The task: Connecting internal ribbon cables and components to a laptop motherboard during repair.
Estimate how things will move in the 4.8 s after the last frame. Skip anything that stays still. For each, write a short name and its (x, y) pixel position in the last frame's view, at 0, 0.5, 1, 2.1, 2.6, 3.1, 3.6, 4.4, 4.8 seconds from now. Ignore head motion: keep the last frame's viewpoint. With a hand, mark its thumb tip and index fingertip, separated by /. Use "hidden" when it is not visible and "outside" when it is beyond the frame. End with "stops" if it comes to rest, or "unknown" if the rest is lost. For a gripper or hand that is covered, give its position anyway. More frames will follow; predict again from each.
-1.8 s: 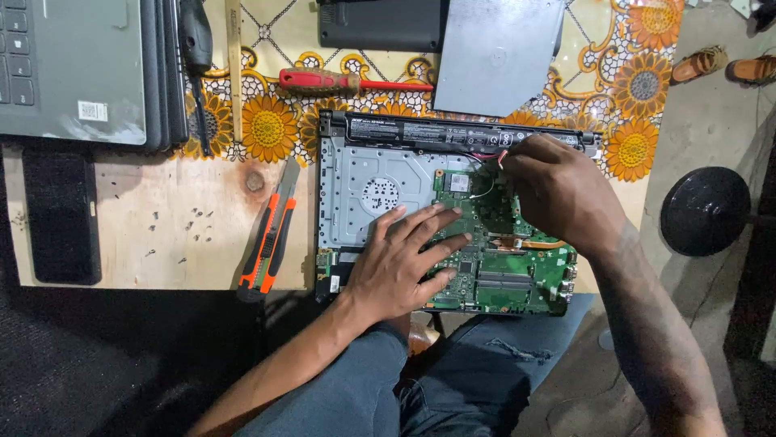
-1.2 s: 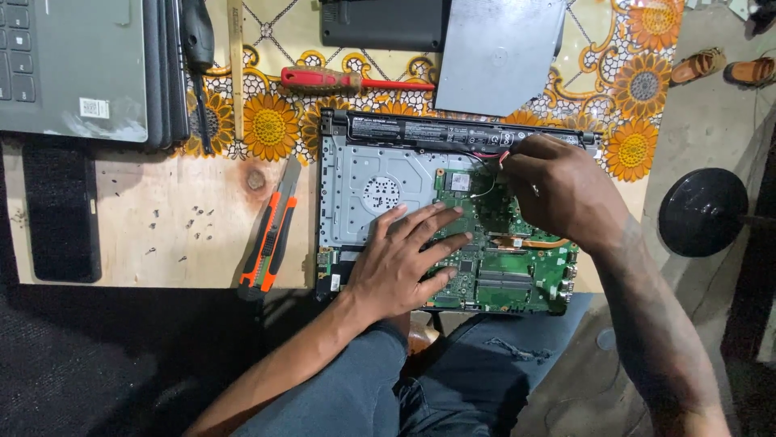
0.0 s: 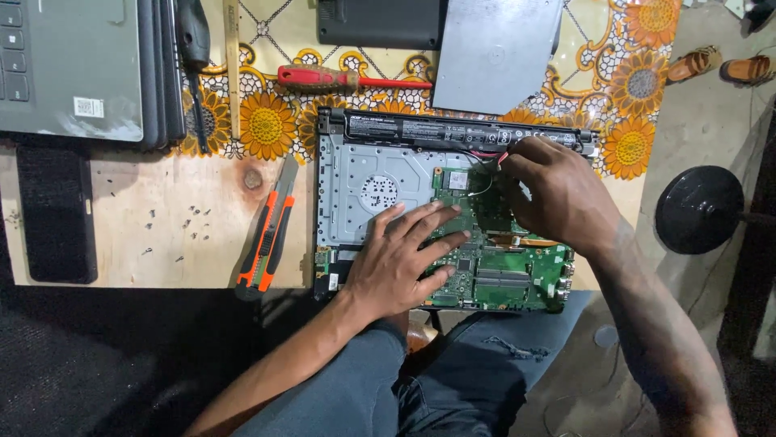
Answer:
red and black battery cable with white connector: (495, 157) (489, 162) (497, 163) (500, 163) (499, 159) (495, 164) (497, 175) (501, 161) (501, 156)
left hand: (453, 267)/(465, 241) (453, 268)/(462, 242) (457, 269)/(457, 245) (457, 268)/(460, 242) (477, 193)/(467, 188) (419, 193)/(416, 191) (491, 216)/(499, 170) (500, 168)/(486, 172) (497, 165)/(491, 167)
right hand: (505, 180)/(501, 177) (498, 184)/(498, 184) (509, 188)/(500, 190) (508, 188)/(504, 184) (511, 180)/(515, 177) (512, 184)/(522, 166) (499, 190)/(513, 181) (505, 165)/(503, 155) (512, 165)/(508, 165)

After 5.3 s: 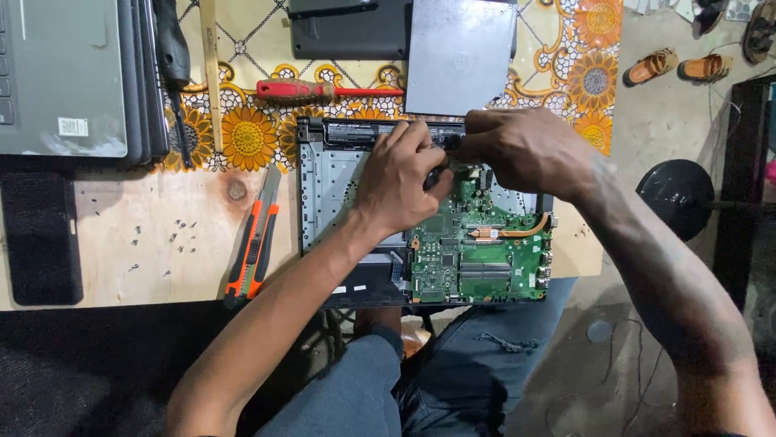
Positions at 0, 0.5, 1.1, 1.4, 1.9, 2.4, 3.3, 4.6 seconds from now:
red and black battery cable with white connector: (450, 148) (440, 151) (451, 146) (460, 145) (469, 151) (464, 149) (464, 157) (465, 148)
left hand: (441, 172)/(435, 173) (443, 173)/(435, 175) (451, 160)/(442, 172) (453, 158)/(444, 171) (456, 157)/(448, 171) (449, 160)/(444, 167) (444, 181)/(448, 168) (462, 164)/(453, 167)
right hand: (478, 150)/(459, 163) (471, 149)/(452, 161) (465, 161)/(466, 163) (467, 157)/(468, 152) (474, 162)/(477, 159) (473, 153)/(477, 163) (478, 187)/(479, 195) (480, 157)/(475, 163)

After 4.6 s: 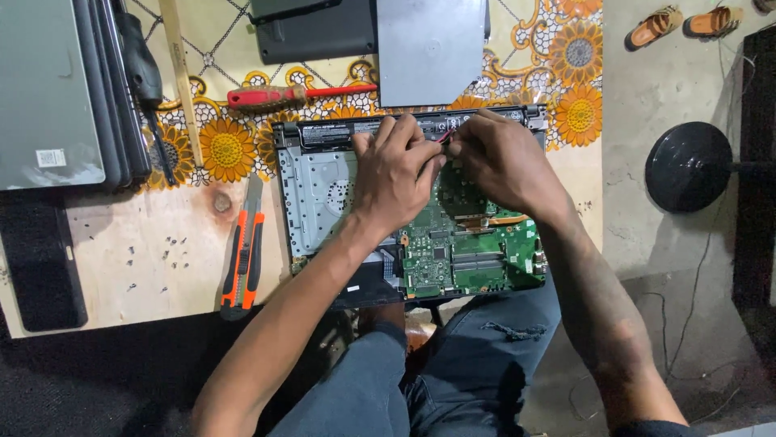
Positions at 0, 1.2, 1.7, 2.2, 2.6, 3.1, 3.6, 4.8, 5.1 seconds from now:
red and black battery cable with white connector: (444, 138) (434, 143) (428, 141) (428, 142) (431, 140) (426, 144) (432, 141) stops
left hand: (442, 155)/(434, 159) (432, 151)/(423, 162) (444, 185)/(419, 171) (441, 183)/(422, 172) (443, 183)/(425, 165) (439, 187)/(420, 174) (442, 184)/(425, 166) (442, 185)/(433, 151) (441, 184)/(433, 154)
right hand: (459, 146)/(456, 152) (456, 141)/(449, 157) (462, 135)/(453, 151) (456, 138)/(445, 151) (457, 139)/(448, 153) (448, 146)/(446, 154) (450, 147)/(452, 148) (456, 149)/(436, 146) (452, 154)/(436, 145)

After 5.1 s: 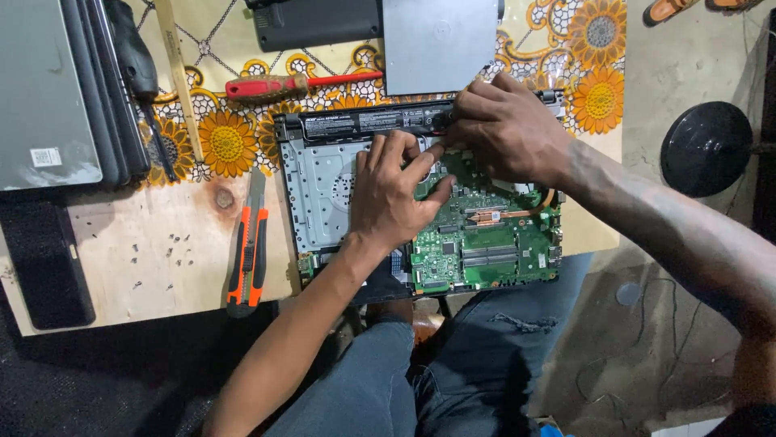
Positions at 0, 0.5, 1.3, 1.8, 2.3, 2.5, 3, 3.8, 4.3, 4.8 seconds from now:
left hand: (450, 178)/(442, 147) (457, 178)/(437, 159) (457, 179)/(438, 154) (453, 178)/(437, 155) (451, 182)/(434, 159) (452, 181)/(431, 161) (454, 181)/(428, 166) (449, 183)/(433, 156) stops
right hand: (462, 146)/(445, 137) (466, 138)/(450, 150) (471, 157)/(465, 157) (466, 162)/(469, 158) (466, 159)/(468, 162) (468, 155)/(472, 160) (470, 147)/(449, 154) (451, 132)/(443, 145) (469, 130)/(437, 144) (460, 131)/(436, 142)

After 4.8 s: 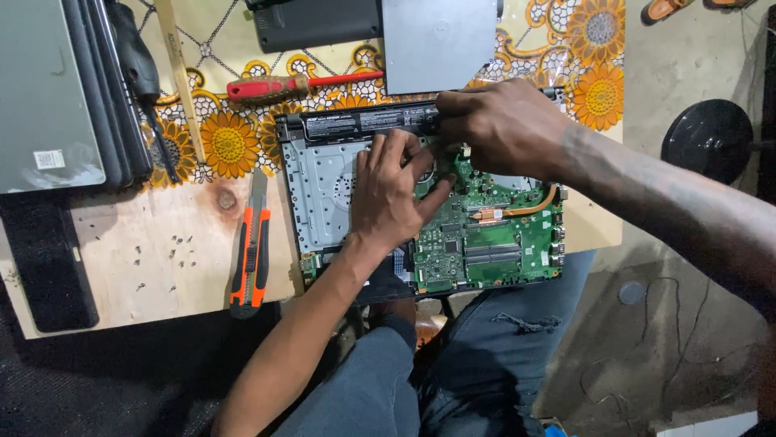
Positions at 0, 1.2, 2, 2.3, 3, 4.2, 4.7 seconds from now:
right hand: (461, 128)/(438, 139) (459, 131)/(442, 141) (473, 143)/(449, 138) (477, 146)/(449, 136) (457, 146)/(444, 139) (467, 152)/(440, 144) (456, 151)/(445, 142)

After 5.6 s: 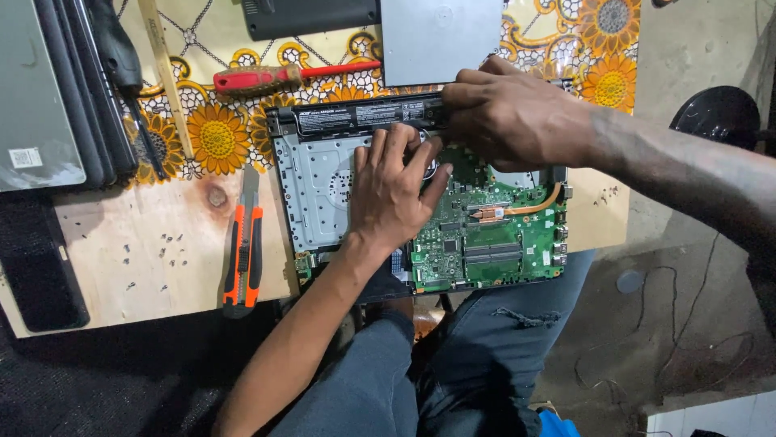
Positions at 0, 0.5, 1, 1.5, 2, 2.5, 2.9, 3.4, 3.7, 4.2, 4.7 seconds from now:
right hand: (457, 142)/(453, 138) (458, 143)/(453, 134) (456, 137)/(449, 125) (453, 141)/(454, 127) (463, 145)/(450, 131) (460, 140)/(447, 130) (459, 129)/(457, 129) (475, 142)/(459, 131) (456, 146)/(460, 131) (460, 140)/(459, 130) (471, 144)/(459, 130)

